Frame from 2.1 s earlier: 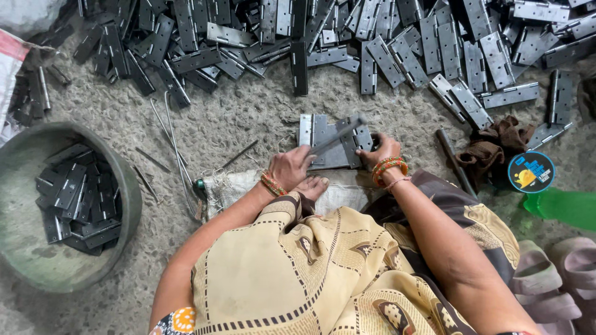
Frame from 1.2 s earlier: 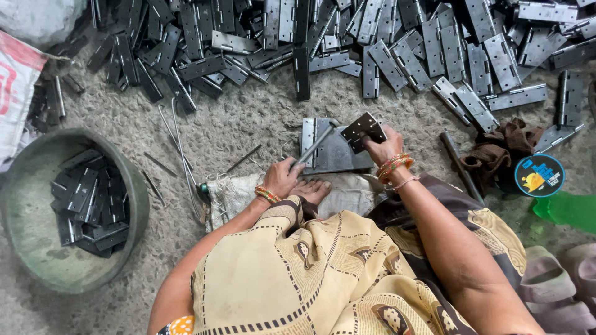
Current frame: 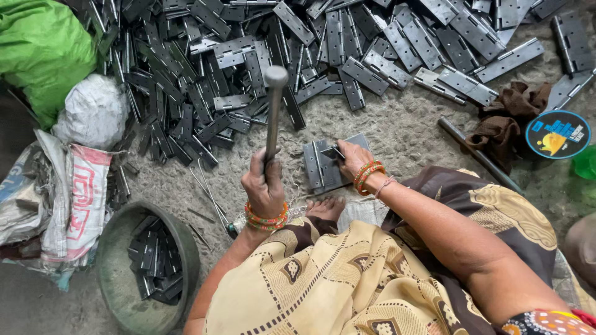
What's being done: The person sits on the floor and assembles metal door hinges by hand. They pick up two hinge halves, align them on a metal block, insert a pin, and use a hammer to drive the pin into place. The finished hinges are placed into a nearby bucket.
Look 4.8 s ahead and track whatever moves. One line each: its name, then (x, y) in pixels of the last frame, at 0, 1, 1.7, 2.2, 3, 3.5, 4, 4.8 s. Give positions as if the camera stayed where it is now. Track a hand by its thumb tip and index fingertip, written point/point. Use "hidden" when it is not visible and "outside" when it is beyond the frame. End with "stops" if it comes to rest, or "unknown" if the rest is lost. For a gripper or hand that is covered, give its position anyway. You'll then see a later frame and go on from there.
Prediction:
long steel bolt (hammer): (273, 121) (277, 164) (261, 174) (271, 156) (274, 165) (226, 109) (308, 141) (257, 105)
steel door hinge: (318, 165) (318, 165) (303, 168) hidden hidden hidden hidden hidden
steel door hinge: (339, 153) (354, 146) (353, 148) (353, 150) (343, 148) (338, 150) (339, 148) (342, 150)
left hand: (279, 161)/(278, 152) (277, 172)/(272, 168) (295, 172)/(292, 168) (283, 164)/(278, 161) (272, 185)/(262, 180) (239, 141)/(246, 141) (304, 161)/(304, 163) (270, 154)/(275, 151)
right hand: (339, 158)/(341, 150) (350, 132)/(353, 138) (348, 135)/(354, 140) (346, 137)/(349, 134) (335, 155)/(336, 146) stops

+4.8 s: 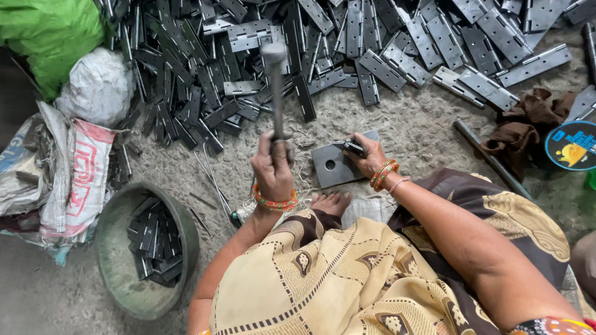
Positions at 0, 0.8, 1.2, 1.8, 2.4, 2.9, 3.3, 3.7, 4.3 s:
long steel bolt (hammer): (277, 98) (281, 156) (283, 168) stops
steel door hinge: (354, 148) (362, 145) (361, 158) (351, 170) (293, 167) (135, 243) hidden hidden hidden
left hand: (283, 148)/(288, 145) (280, 170)/(274, 167) (309, 172)/(307, 171) (355, 187)/(356, 187) (296, 174)/(299, 178) (153, 228)/(160, 218) (265, 162)/(270, 162) (313, 133)/(307, 132) (321, 112)/(300, 99)
right hand: (344, 154)/(346, 144) (358, 142)/(361, 137) (358, 146)/(363, 147) (350, 160)/(351, 160) (352, 169)/(345, 165) (366, 167)/(362, 164) (365, 156)/(362, 153) (388, 131)/(384, 127) (398, 118)/(393, 114)

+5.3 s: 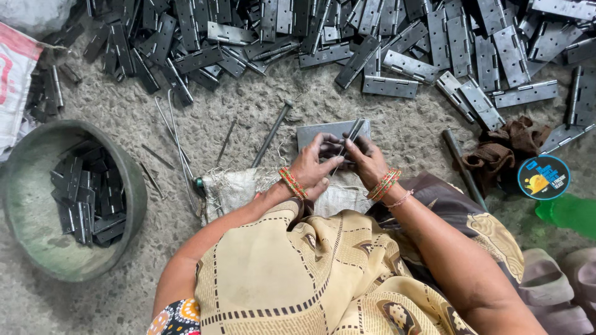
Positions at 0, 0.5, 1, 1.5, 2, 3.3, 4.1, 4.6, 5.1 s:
long steel bolt (hammer): (270, 136) (270, 136) (270, 136) (270, 136) (274, 132) (280, 131) (287, 131) stops
steel door hinge: (347, 145) (341, 147) (339, 149) (352, 133) (345, 142) (354, 148) (358, 141) stops
left hand: (340, 160)/(336, 144) (332, 159)/(327, 144) (328, 155)/(325, 141) (299, 147)/(295, 142) (271, 157)/(262, 146) (272, 154)/(266, 146) (339, 177)/(334, 162) (342, 173)/(332, 160) (340, 179)/(335, 165)
right hand: (349, 142)/(343, 137) (344, 147)/(341, 137) (343, 146)/(338, 136) (346, 143)/(362, 127) (352, 149)/(360, 136) (371, 159)/(374, 151) (371, 150)/(375, 142) stops

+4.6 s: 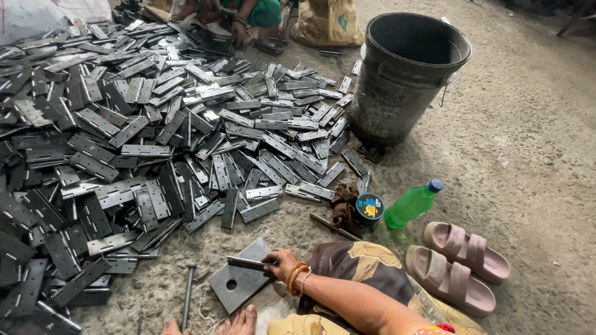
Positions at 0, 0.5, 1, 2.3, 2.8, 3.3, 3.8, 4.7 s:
long steel bolt (hammer): (187, 298) (188, 300) (186, 302) (183, 301) (169, 312) (157, 306) (194, 296) (201, 309)
steel door hinge: (248, 264) (249, 265) (249, 265) (248, 270) (238, 281) (232, 288) (233, 291) (237, 295)
left hand: (257, 304)/(244, 302) (259, 311)/(250, 304) (255, 307)/(245, 309) (180, 323)/(170, 327) (176, 329)/outside (182, 308)/(184, 309) (200, 321)/(193, 328) (207, 325)/outside
right hand: (266, 268)/(264, 260) (266, 269)/(264, 260) (265, 269)/(264, 261) (264, 271)/(262, 264) (254, 280)/(251, 273) (246, 286)/(243, 279) (247, 291)/(246, 286) (248, 303)/(245, 280)

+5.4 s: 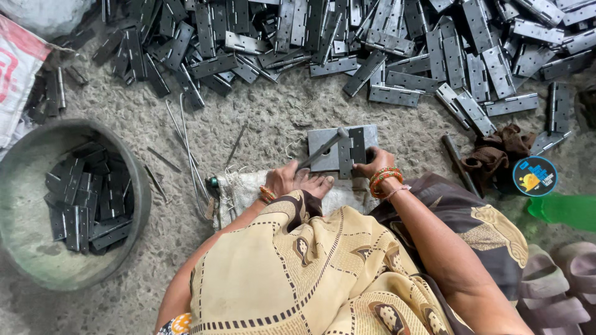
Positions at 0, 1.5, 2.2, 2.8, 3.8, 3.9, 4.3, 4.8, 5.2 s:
long steel bolt (hammer): (319, 152) (275, 125) stops
steel door hinge: (351, 152) (294, 152) (108, 190) stops
steel door hinge: (364, 73) (364, 73) (364, 73) (361, 65) (315, 127) (312, 128) (314, 132) (310, 133) (311, 127)
left hand: (306, 172)/(297, 170) (283, 157)/(285, 154) (290, 119)/(292, 117) (350, 90)/(351, 60) (311, 139)/(306, 130) (308, 142)/(301, 138) (309, 151)/(305, 135) (308, 147)/(300, 137) (305, 145)/(299, 142)
right hand: (355, 166)/(367, 155) (334, 171)/(332, 164) (363, 146)/(363, 138) (377, 139)/(374, 133) (348, 149)/(347, 142) (347, 149)/(347, 143) (346, 149)/(346, 143) (344, 151)/(344, 144) (341, 153)/(341, 145)

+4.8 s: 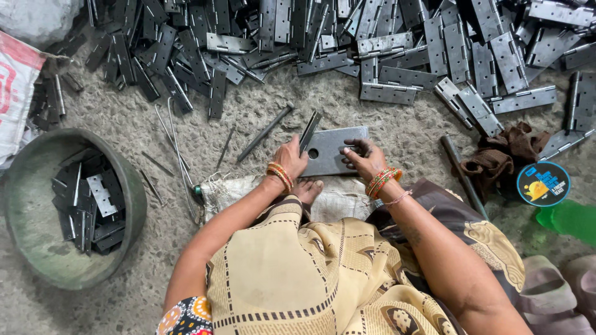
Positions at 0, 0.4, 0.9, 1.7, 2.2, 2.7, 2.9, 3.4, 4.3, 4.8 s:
long steel bolt (hammer): (264, 133) (264, 133) (264, 133) (264, 133) (264, 133) (264, 133) (267, 121) (270, 121) (460, 90) (415, 71)
steel door hinge: (308, 133) (309, 126) (311, 136) (349, 146) (343, 150) (354, 142) (382, 127) (379, 138) (382, 134) (374, 139)
left hand: (307, 146)/(299, 136) (304, 144)/(298, 141) (310, 153)/(301, 145) (339, 167)/(338, 151) (334, 169)/(332, 150) (321, 155)/(317, 141) (274, 139)/(265, 131) (258, 141)/(250, 131) (385, 117)/(396, 94) (361, 109)/(364, 89)
right hand: (345, 150)/(345, 142) (342, 152)/(342, 143) (340, 155)/(341, 146) (350, 141)/(343, 143) (348, 146)/(341, 142) (351, 134)/(355, 132) (374, 120)/(385, 117) (371, 135)/(392, 130) (376, 141)/(384, 132) (373, 144)/(379, 134)

